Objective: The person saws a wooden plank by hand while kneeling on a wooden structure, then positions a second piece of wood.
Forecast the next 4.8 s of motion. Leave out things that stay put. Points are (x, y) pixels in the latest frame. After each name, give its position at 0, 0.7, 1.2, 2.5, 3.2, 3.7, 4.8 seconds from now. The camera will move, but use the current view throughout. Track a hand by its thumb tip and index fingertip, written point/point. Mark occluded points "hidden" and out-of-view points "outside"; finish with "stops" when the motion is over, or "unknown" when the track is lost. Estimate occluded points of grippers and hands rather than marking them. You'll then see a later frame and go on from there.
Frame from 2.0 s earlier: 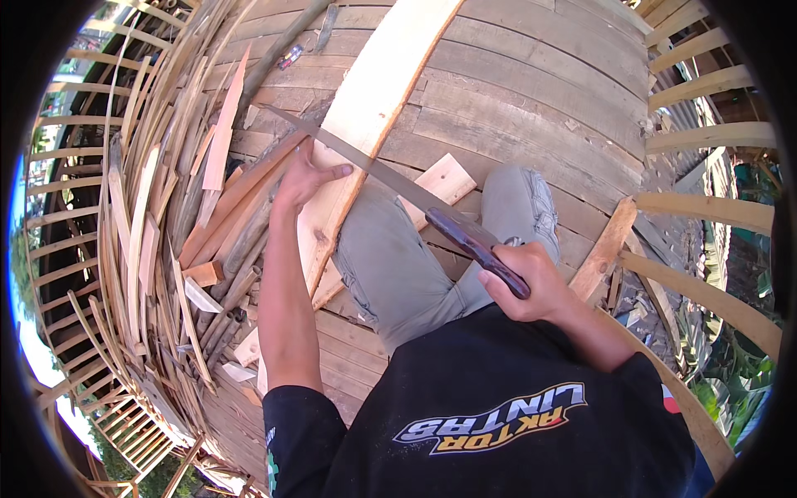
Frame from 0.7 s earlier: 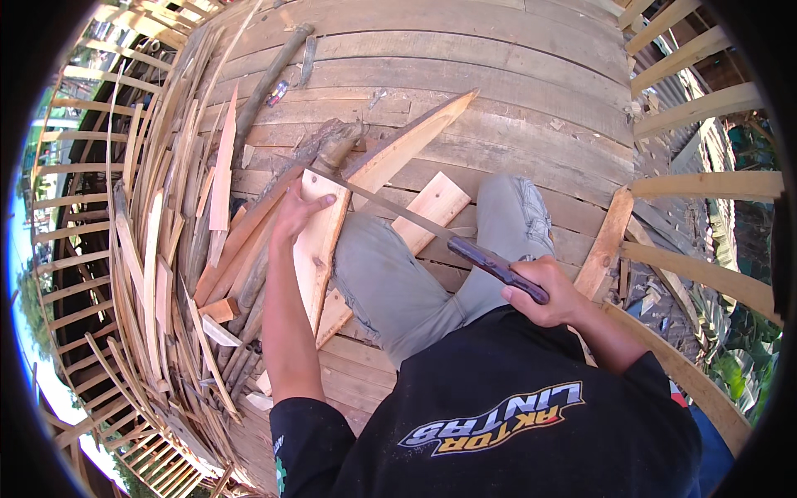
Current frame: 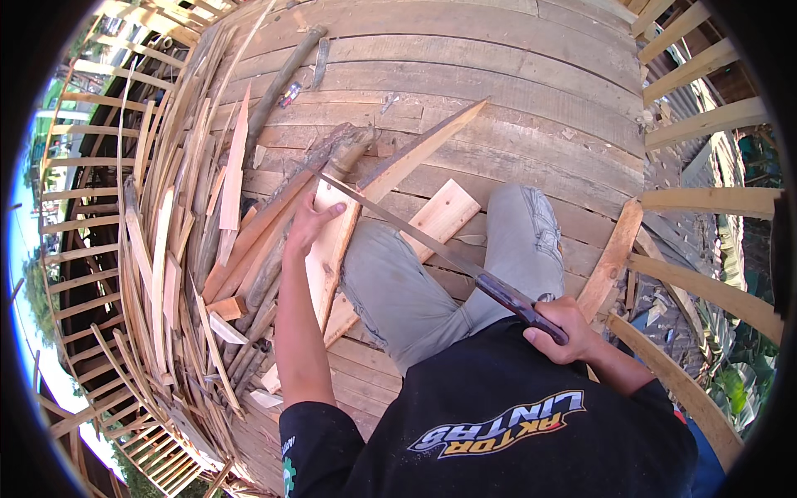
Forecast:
hand saw with dark handle: (455, 258) (436, 166) (556, 165) (511, 170) (511, 170) (511, 170) hidden
wide pale plank with a large knot: (324, 259) (315, 273) (340, 314) (338, 337) (348, 315) (351, 316) (306, 411)
pale plank with small knots and bark edge: (417, 239) (417, 239) (417, 239) (417, 239) (417, 239) (300, 330) (196, 448)
left hand: (343, 206)/(321, 193) (309, 191)/(307, 201) (387, 186)/(377, 185) (357, 327)/(359, 322) (364, 314)/(366, 310) (362, 315)/(366, 311) (328, 408)/(343, 395)
right hand: (527, 334)/(545, 331) (503, 241)/(520, 251) (600, 203)/(609, 213) (402, 232)/(378, 215) (415, 242)/(412, 222) (423, 255)/(417, 222) (308, 288)/(339, 233)

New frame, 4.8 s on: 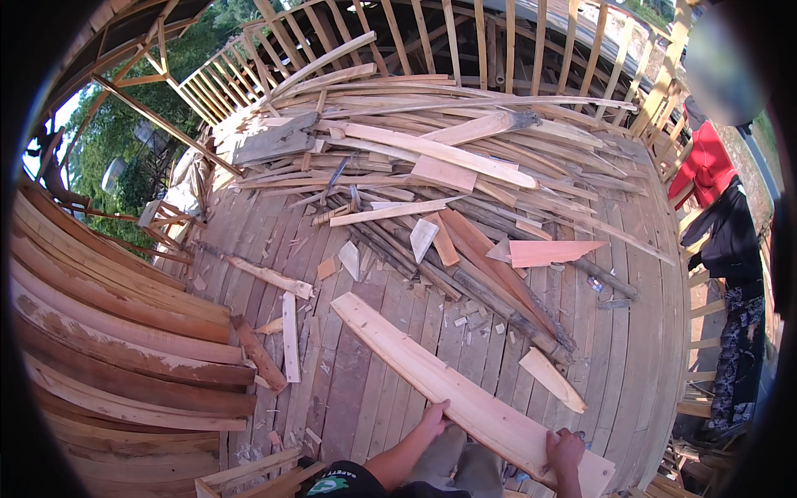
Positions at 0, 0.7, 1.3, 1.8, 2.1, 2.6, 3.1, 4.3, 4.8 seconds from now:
wide pale plank with a large knot: (455, 396) (358, 359) (244, 275) (197, 254) (174, 259) (118, 259) (104, 252) (129, 280) (140, 284)
pale plank with small knots and bark edge: (461, 378) (261, 339) (178, 222) (162, 195) (150, 203) (111, 204) (101, 198) (158, 149) (163, 155)
left hand: (449, 399)/(449, 399) (321, 366)/(338, 360) (205, 266)/(224, 255) (180, 215)/(189, 216) (172, 220)/(174, 223) (154, 223)/(153, 226) (146, 212)/(147, 214) (137, 248)/(140, 252) (150, 252)/(152, 255)
right hand: (550, 435)/(560, 438) (462, 379)/(471, 372) (328, 230)/(334, 224) (275, 184)/(280, 176) (242, 185)/(245, 177) (128, 191)/(127, 198) (128, 194)/(129, 197) (147, 156)/(147, 156) (157, 161)/(158, 160)

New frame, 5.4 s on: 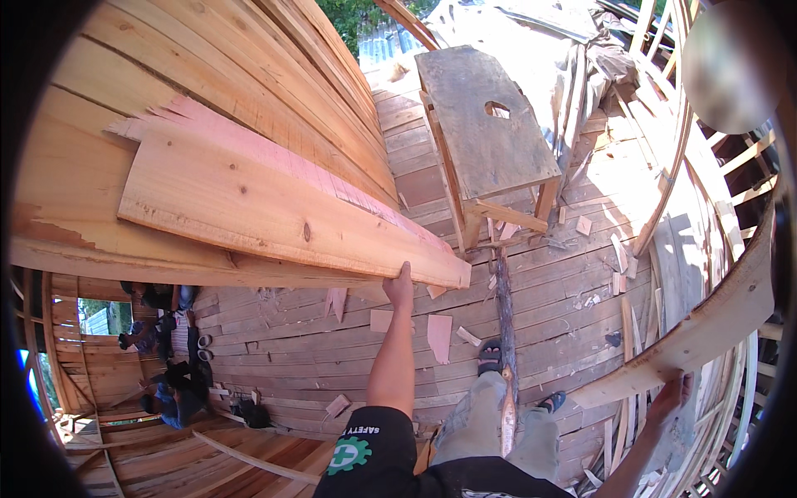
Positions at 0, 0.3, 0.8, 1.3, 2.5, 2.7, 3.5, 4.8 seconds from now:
wide pale plank with a large knot: (299, 227) (486, 349) stops
pale plank with small knots and bark edge: (691, 342) (738, 333) (675, 395) (633, 472) outside outside outside outside
left hand: (406, 261)/(399, 261) (407, 273)/(399, 272) (479, 357)/(472, 350) (593, 482)/(595, 471) outside outside outside outside
right hand: (681, 375)/(682, 364) (680, 405)/(681, 397) (644, 470)/(647, 464) outside outside outside outside outside

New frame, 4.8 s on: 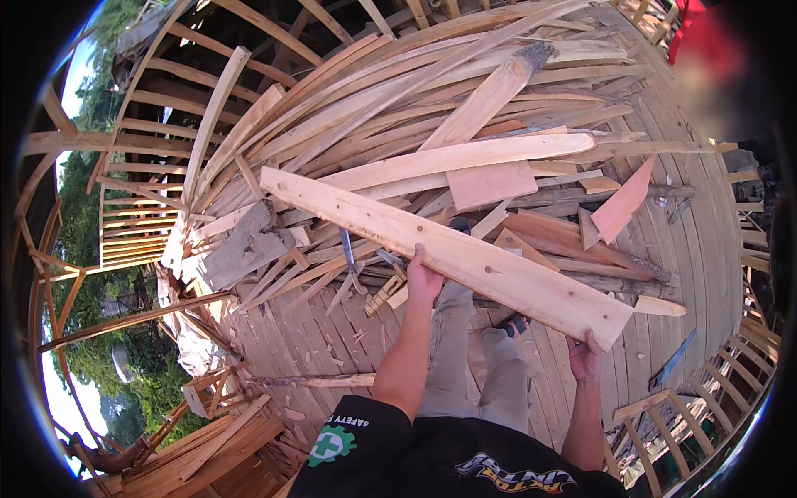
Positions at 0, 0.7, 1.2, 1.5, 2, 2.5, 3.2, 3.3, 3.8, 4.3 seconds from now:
pale plank with small knots and bark edge: (448, 251) (344, 336) (358, 348) (358, 348) (381, 344) (395, 402) (400, 431) (402, 431) hidden hidden
long pale plank with rounded end: (442, 159) (442, 159) (396, 183) (381, 140) (354, 156) (401, 299) (440, 365) (453, 368) (481, 320) (481, 271)
left hand: (415, 244)/(430, 238) (304, 322)/(309, 322) (330, 334)/(338, 336) (339, 341)/(347, 339) (345, 341)/(352, 337) (347, 407)/(352, 401) (343, 429)/(347, 421) (342, 427)/(349, 417) unknown
right hand: (588, 330)/(589, 316) (493, 182)/(486, 152) (492, 161)/(477, 133) (477, 97)/(453, 72) (460, 108)/(431, 69) (515, 363)/(509, 314) (591, 447)/(596, 412) (572, 440)/(576, 407) (518, 357)/(514, 328) (528, 297)/(524, 274)

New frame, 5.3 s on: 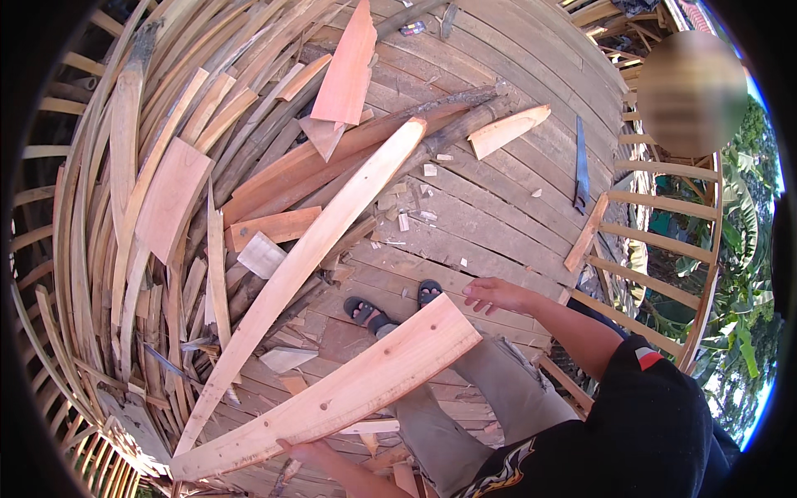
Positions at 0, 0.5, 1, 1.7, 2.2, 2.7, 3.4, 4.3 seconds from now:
pale plank with small knots and bark edge: (336, 401) (341, 311) (363, 252) (287, 157) (278, 157) (319, 177) (294, 168) (249, 154)
left hand: (276, 434)/(279, 423) (285, 360)/(291, 352) (305, 321)/(308, 314) (253, 238)/(252, 230) (242, 216)/(243, 211) (283, 246)/(286, 239) (260, 242)/(261, 237) (224, 226)/(233, 219)
right hand: (462, 291)/(462, 297) (472, 249)/(466, 241) (458, 185)/(450, 181) (432, 113)/(429, 113) (540, 204)/(544, 203) (506, 210)/(506, 203) (527, 204)/(533, 192) (574, 207)/(580, 196)

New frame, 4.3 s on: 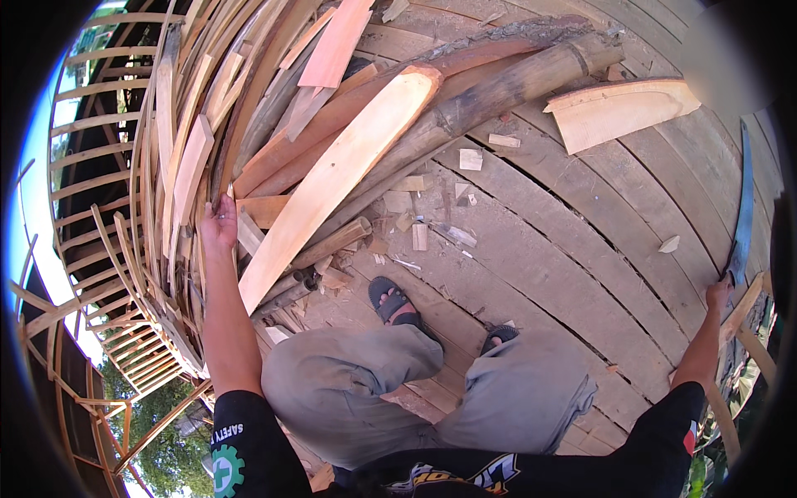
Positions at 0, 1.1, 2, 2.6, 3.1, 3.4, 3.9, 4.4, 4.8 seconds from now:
hand saw with dark handle: (743, 212) (708, 245) stops
pale plank with small knots and bark edge: (243, 131) (279, 247) (304, 217) (318, 189) (326, 182) (328, 185) (337, 181) (290, 152) (292, 145)
left hand: (206, 203)/(217, 197) (286, 258)/(293, 247) (307, 247)/(322, 249) (325, 249)/(287, 212) (312, 257)/(279, 214) (312, 256)/(278, 213) (304, 260)/(275, 214) (272, 247)/(250, 200) (278, 232)/(252, 192)
right hand: (715, 285)/(728, 270) (474, 59)/(469, 71) (461, 87)/(487, 73) (436, 93)/(464, 80) (428, 102)/(454, 76) (428, 103)/(451, 75) (658, 228)/(688, 217) (658, 295)/(679, 278) (643, 282)/(662, 263)

